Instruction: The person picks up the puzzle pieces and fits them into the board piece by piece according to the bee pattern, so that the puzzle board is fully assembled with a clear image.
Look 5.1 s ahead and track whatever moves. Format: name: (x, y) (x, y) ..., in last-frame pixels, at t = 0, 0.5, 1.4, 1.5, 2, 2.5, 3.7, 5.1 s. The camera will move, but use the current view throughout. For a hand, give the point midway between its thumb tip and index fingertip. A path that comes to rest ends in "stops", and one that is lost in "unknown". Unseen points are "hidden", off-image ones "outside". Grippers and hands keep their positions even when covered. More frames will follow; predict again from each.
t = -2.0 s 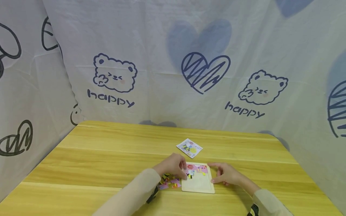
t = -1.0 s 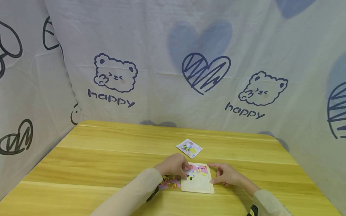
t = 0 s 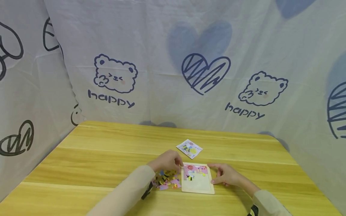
puzzle piece with blue wing and yellow-black stripes: (164, 175) (164, 175) (165, 175) (164, 174) (164, 174) (163, 172) (175, 165) (195, 172)
left hand: (180, 166) (170, 163) (164, 170) (164, 170) (163, 170) (162, 169) (174, 158) (194, 164)

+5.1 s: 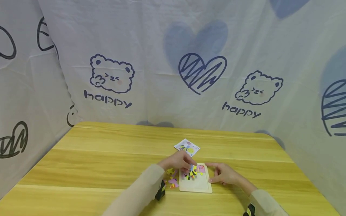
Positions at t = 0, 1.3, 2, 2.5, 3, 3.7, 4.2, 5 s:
left hand: (191, 163) (192, 169) (192, 173) (191, 173) (191, 173) (189, 172) (189, 172) (185, 165)

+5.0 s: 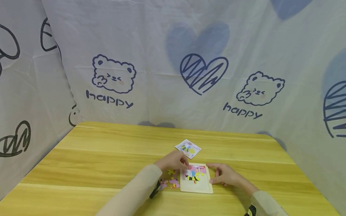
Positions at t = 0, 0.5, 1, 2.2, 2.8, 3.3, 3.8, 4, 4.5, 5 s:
yellow bee-face puzzle piece: (171, 172) (171, 172) (173, 172) (173, 169) (175, 165) (184, 166) (192, 170) (194, 171) (199, 173) (202, 176)
left hand: (186, 165) (176, 162) (172, 167) (170, 166) (173, 158) (181, 160) (188, 162) (191, 163) (196, 166) (198, 168)

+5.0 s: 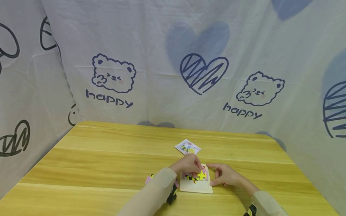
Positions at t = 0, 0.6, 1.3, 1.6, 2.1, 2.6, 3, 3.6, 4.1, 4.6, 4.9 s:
left hand: (198, 168) (198, 169) (199, 174) (199, 174) (198, 174) (197, 175) (197, 174) (196, 170) (185, 169) (172, 165) (163, 165)

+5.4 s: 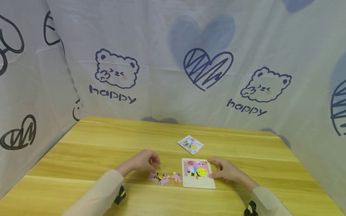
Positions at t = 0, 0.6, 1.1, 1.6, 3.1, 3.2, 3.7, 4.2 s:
pink corner puzzle piece with bee tail: (154, 176) (154, 176) (154, 175) (154, 174) (176, 169) (178, 169) (187, 173) (190, 177)
left hand: (157, 166) (155, 171) (153, 172) (154, 170) (175, 160) (177, 161) (185, 164) (188, 167)

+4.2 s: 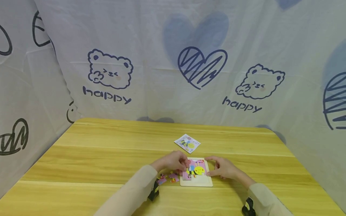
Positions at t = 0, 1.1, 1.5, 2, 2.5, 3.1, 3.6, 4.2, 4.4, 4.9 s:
left hand: (185, 166) (184, 169) (183, 170) (184, 172) (183, 173) (180, 166) (168, 168) (160, 169) (160, 169) (159, 173)

